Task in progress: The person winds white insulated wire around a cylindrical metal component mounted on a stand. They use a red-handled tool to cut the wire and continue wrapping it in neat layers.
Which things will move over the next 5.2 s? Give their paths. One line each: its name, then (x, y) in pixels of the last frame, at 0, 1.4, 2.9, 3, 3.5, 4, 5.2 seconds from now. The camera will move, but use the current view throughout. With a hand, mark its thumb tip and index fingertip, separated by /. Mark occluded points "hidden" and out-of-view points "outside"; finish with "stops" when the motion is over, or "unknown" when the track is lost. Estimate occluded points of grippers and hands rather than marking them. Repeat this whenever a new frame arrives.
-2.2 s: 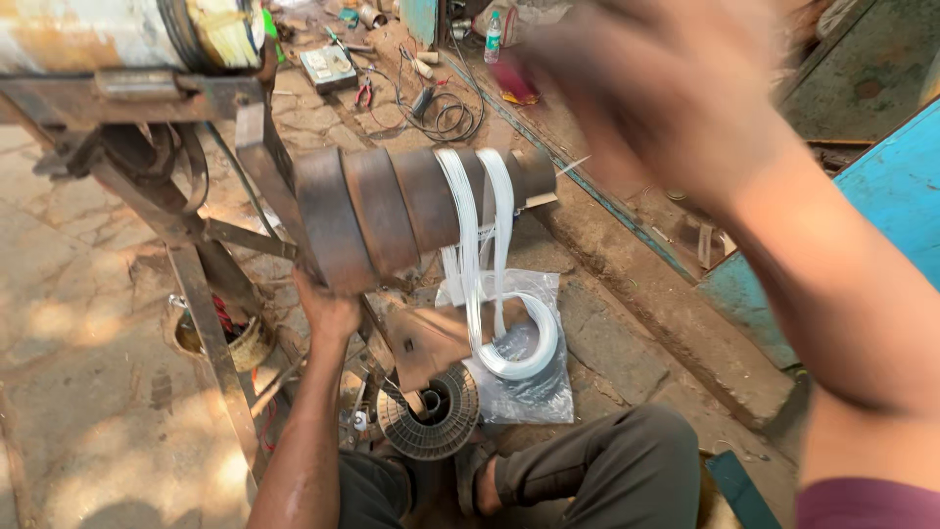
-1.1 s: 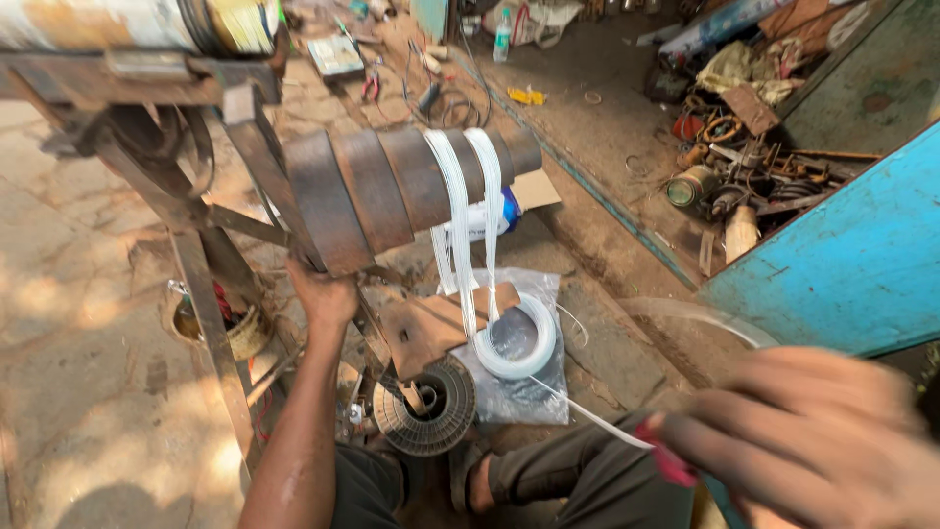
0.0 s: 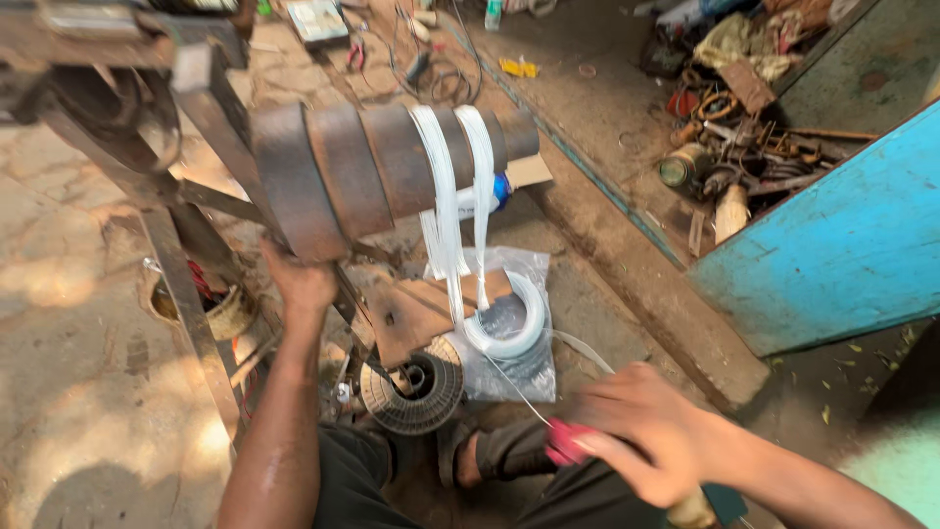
small red cloth: (567, 442) hidden (431, 390) (430, 390) (432, 388) (434, 372) (450, 368)
white insulated wire strand: (521, 397) (553, 325) (510, 390) (510, 388) (511, 389) (510, 378) (528, 371)
left hand: (319, 238)/(284, 216) (361, 247)/(334, 219) (305, 247)/(284, 229) (307, 245)/(287, 227) (294, 260)/(272, 239) (318, 240)/(277, 223) (429, 220)/(436, 132)
right hand: (582, 442)/(580, 437) (448, 325)/(443, 312) (435, 395)/(432, 383) (433, 394)/(432, 383) (434, 390)/(430, 381) (432, 372)/(430, 362) (443, 361)/(440, 352)

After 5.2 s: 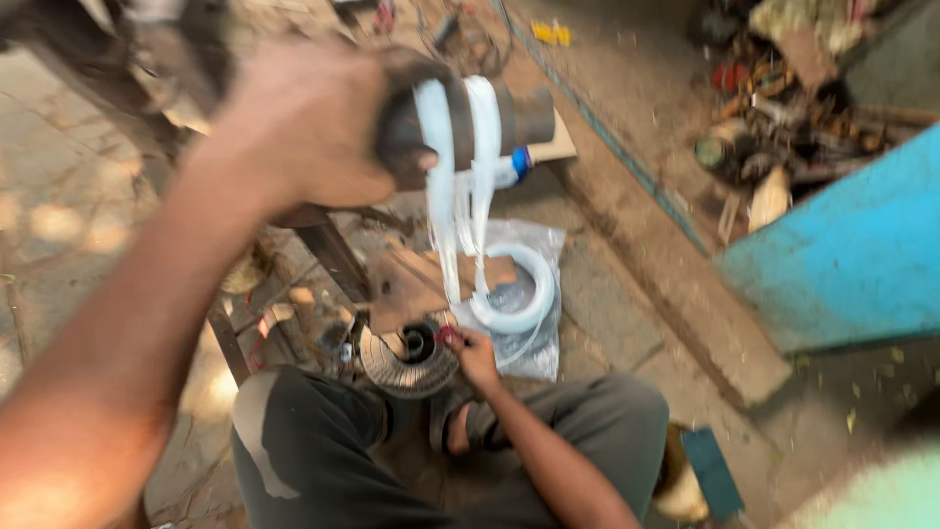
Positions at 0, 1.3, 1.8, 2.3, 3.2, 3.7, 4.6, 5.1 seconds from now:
small red cloth: (448, 338) (542, 278) (545, 275) (578, 275) (470, 130) hidden hidden hidden
white insulated wire strand: (526, 348) (520, 258) (521, 258) (556, 245) hidden hidden hidden hidden
right hand: (441, 330)/(439, 321) (527, 295)/(549, 278) (537, 287)/(547, 276) (593, 246)/(583, 253) (462, 153)/(461, 139) (471, 192)/(470, 166) (483, 212)/(482, 196) (485, 188)/(482, 171)

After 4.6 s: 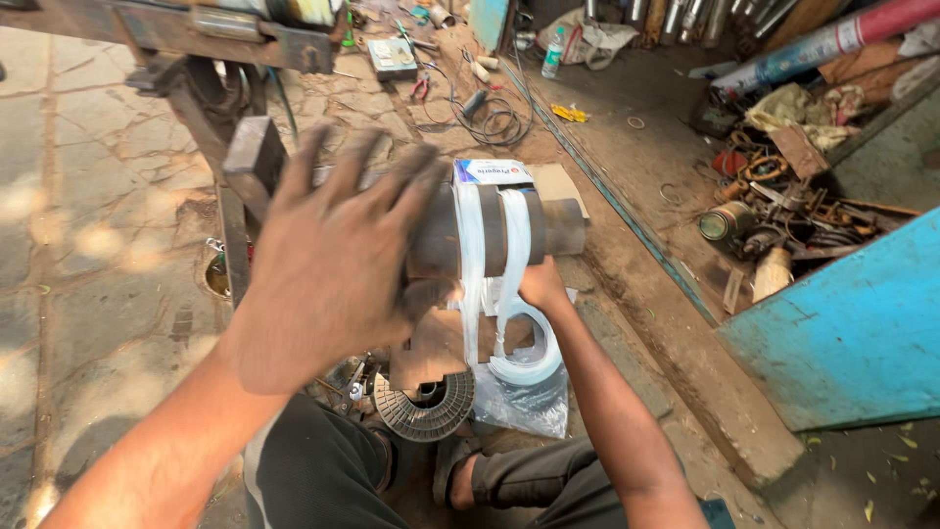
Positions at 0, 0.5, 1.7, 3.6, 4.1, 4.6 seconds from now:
small red cloth: hidden hidden (519, 463) outside hidden hidden
white insulated wire strand: hidden hidden (481, 412) (579, 109) (585, 93) hidden
left hand: (434, 288)/(432, 150) (374, 298)/(404, 169) (400, 248)/(385, 127) (407, 200)/(418, 107) (404, 213)/(418, 122) (396, 250)/(419, 162)
right hand: (507, 265)/(506, 250) (509, 244)/(507, 229) (511, 468)/(517, 479) outside (727, 14)/outside unknown

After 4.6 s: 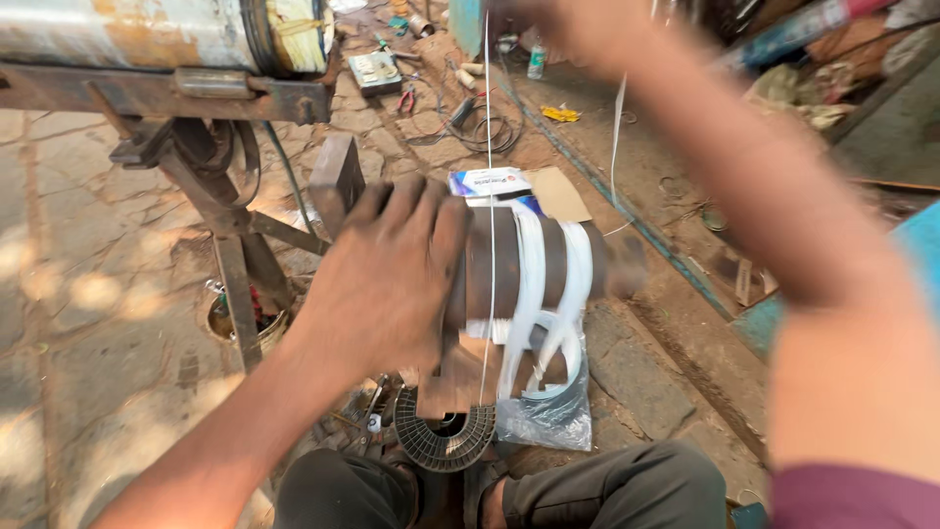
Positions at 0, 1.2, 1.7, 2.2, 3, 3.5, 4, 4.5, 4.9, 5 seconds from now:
small red cloth: hidden (621, 271) (521, 197) (534, 159) (611, 95) (503, 94) (475, 148) (469, 425) (476, 430) (466, 433)
white insulated wire strand: hidden (575, 298) (512, 274) (513, 249) (554, 174) (487, 212) (480, 225) (475, 379) (470, 381) (460, 411)
left hand: (421, 301)/(440, 208) (399, 264)/(386, 144) (404, 267)/(402, 161) (405, 261)/(400, 158) (411, 260)/(417, 176) (417, 290)/(428, 191) (432, 305)/(460, 194) (423, 350)/(468, 218) (422, 391)/(441, 261) (421, 405)/(435, 277)

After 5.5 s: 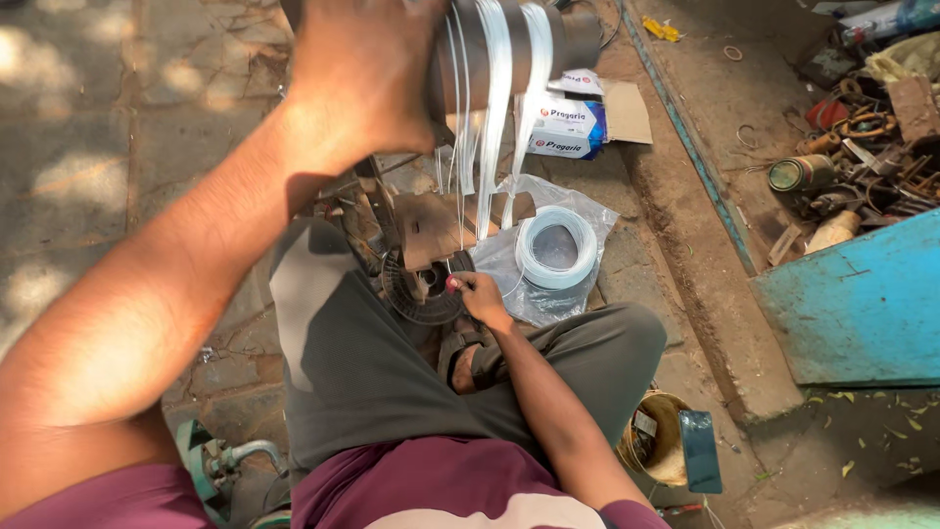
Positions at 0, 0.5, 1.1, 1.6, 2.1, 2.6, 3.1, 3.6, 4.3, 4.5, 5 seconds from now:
small red cloth: (452, 284) (458, 268) (464, 252) (439, 277) (438, 287) (437, 297) (441, 301) (456, 299) (475, 332) (481, 343) (512, 395)
white insulated wire strand: (449, 264) (508, 286) (454, 221) (448, 253) (425, 291) (424, 268) (429, 276) (440, 271) (441, 273) (449, 288) (466, 333)
left hand: (415, 127)/(438, 3) (374, 132)/(381, 38) (413, 28)/(399, 18) unknown
right hand: (449, 277)/(446, 277) (454, 251)/(459, 238) (459, 239)/(461, 237) (428, 262)/(426, 259) (432, 290)/(436, 286) (427, 285)/(429, 282) (429, 290)/(432, 287) (447, 290)/(454, 288) (437, 288)/(437, 283) (451, 336)/(454, 331) (523, 401)/(512, 392)

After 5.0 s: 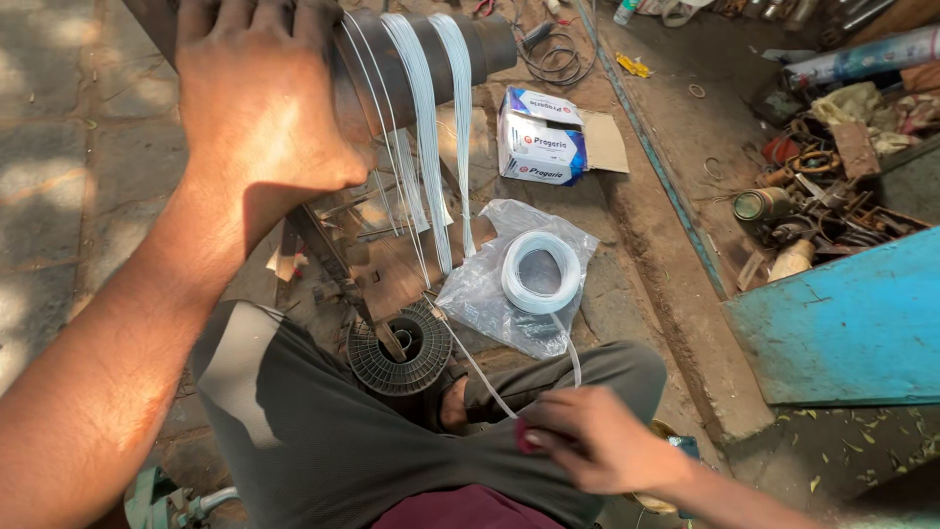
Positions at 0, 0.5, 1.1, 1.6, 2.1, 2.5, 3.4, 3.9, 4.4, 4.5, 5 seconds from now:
small red cloth: (527, 436) (619, 191) (602, 303) (594, 356) outside outside (589, 163) (560, 317) (540, 418) (581, 409) hidden
white insulated wire strand: (477, 370) (505, 259) (426, 298) (517, 320) (440, 53) (434, 297) (507, 234) (448, 309) (487, 357) (515, 358) (449, 177)
left hand: (333, 128)/(318, 7) (381, 164)/(360, 21) (367, 191)/(393, 75) (362, 171)/(373, 33) (399, 209)/(412, 66) (396, 206)/(424, 88) (394, 166)/(425, 51) (429, 274)/(477, 133) (403, 172)/(430, 44) (401, 179)/(433, 39) (440, 259)/(477, 132)
right hand: (540, 442)/(528, 433) (595, 207)/(573, 173) (452, 300)/(442, 295) (602, 354)/(580, 340) outside (436, 341)/(433, 342) (616, 168)/(589, 150) (449, 261)/(438, 258) (561, 415)/(542, 400) (597, 403)/(573, 375) (463, 160)/(446, 155)

